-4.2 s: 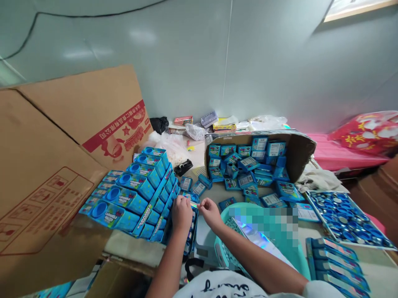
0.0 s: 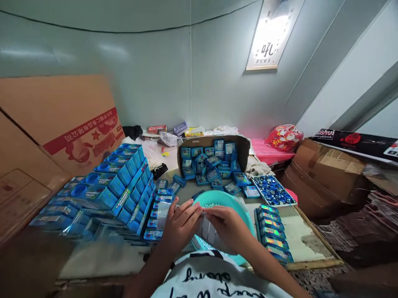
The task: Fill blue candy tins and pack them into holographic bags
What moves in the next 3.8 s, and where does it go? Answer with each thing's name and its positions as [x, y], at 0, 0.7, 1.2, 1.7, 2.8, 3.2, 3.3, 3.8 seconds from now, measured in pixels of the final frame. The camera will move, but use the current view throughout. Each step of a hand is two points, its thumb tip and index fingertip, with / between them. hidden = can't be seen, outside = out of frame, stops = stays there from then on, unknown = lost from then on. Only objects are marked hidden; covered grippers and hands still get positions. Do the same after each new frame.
holographic sticker sheet: [204, 228] [202, 235] [200, 235] [201, 226] [232, 214] stops
left hand: [199, 217]/[204, 210] [194, 228]/[199, 218] [194, 230]/[198, 220] [198, 238]/[201, 227] [172, 189]/[169, 189] [169, 187]/[169, 188] [169, 187]/[169, 188] [163, 189]/[165, 183]
right hand: [206, 215]/[199, 217] [203, 220]/[194, 222] [201, 222]/[194, 223] [206, 213]/[199, 211] [177, 189]/[178, 189] [177, 190]/[176, 188] [177, 190]/[176, 188] [173, 192]/[175, 191]

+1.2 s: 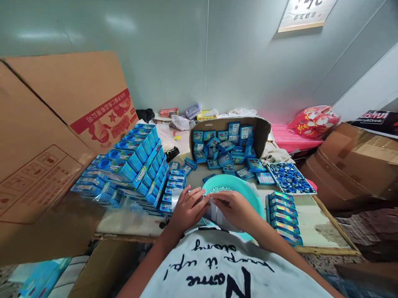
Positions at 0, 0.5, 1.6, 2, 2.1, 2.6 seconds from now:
holographic sticker sheet: [210, 212] [211, 204] [242, 197] stops
left hand: [205, 206]/[210, 198] [208, 213]/[212, 204] [184, 170]/[181, 170] [181, 168]/[181, 169] [181, 168]/[181, 169] [175, 170]/[177, 164]
right hand: [213, 200]/[205, 200] [217, 193]/[210, 190] [189, 170]/[189, 170] [188, 171]/[188, 170] [188, 171]/[188, 170] [184, 173]/[186, 173]

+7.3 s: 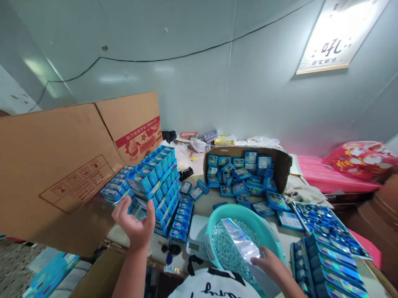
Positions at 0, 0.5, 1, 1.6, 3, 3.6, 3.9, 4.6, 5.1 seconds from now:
holographic sticker sheet: [248, 250] [249, 237] [257, 238] [244, 233] [225, 227] stops
small holographic sticker: hidden hidden hidden hidden hidden [115, 164] [124, 165] [119, 169] [122, 170]
left hand: [153, 201]/[130, 196] [241, 234]/[244, 211] [246, 226]/[257, 224] [239, 228]/[246, 221] [145, 195]/[139, 180] [116, 166]/[125, 164] [115, 164]/[123, 166] [120, 167]/[128, 165] [122, 165]/[131, 161]
right hand: [254, 257]/[253, 251] [262, 237]/[254, 236] [260, 232]/[253, 234] [250, 229]/[244, 234] [140, 197]/[138, 181] [113, 155]/[113, 156] [126, 153]/[127, 157] [121, 172]/[114, 173] [126, 173]/[120, 173]

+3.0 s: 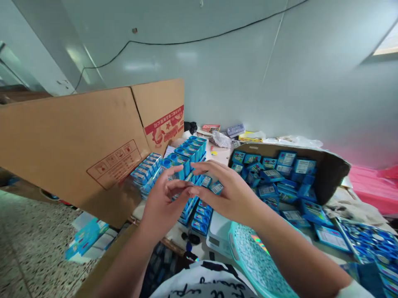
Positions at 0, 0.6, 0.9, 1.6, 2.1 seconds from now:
left hand: [193, 187]/[183, 170] [158, 153]/[164, 151] [154, 150]/[160, 153] [158, 154]/[164, 152] [160, 152]/[166, 149]
right hand: [192, 190]/[188, 172] [158, 141]/[158, 142] [169, 140]/[169, 144] [162, 159]/[155, 159] [165, 161]/[159, 160]

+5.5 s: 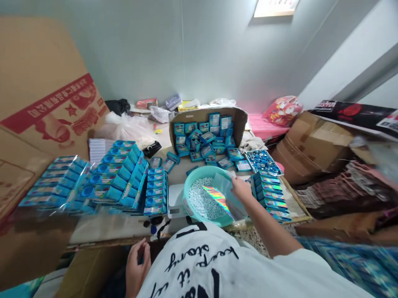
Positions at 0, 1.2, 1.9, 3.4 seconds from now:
holographic sticker sheet: [224, 197] [226, 187] [232, 211] [218, 190]
right hand: [231, 187]/[228, 181] [241, 186]/[237, 184] [228, 198]/[238, 207] [163, 203]/[162, 214]

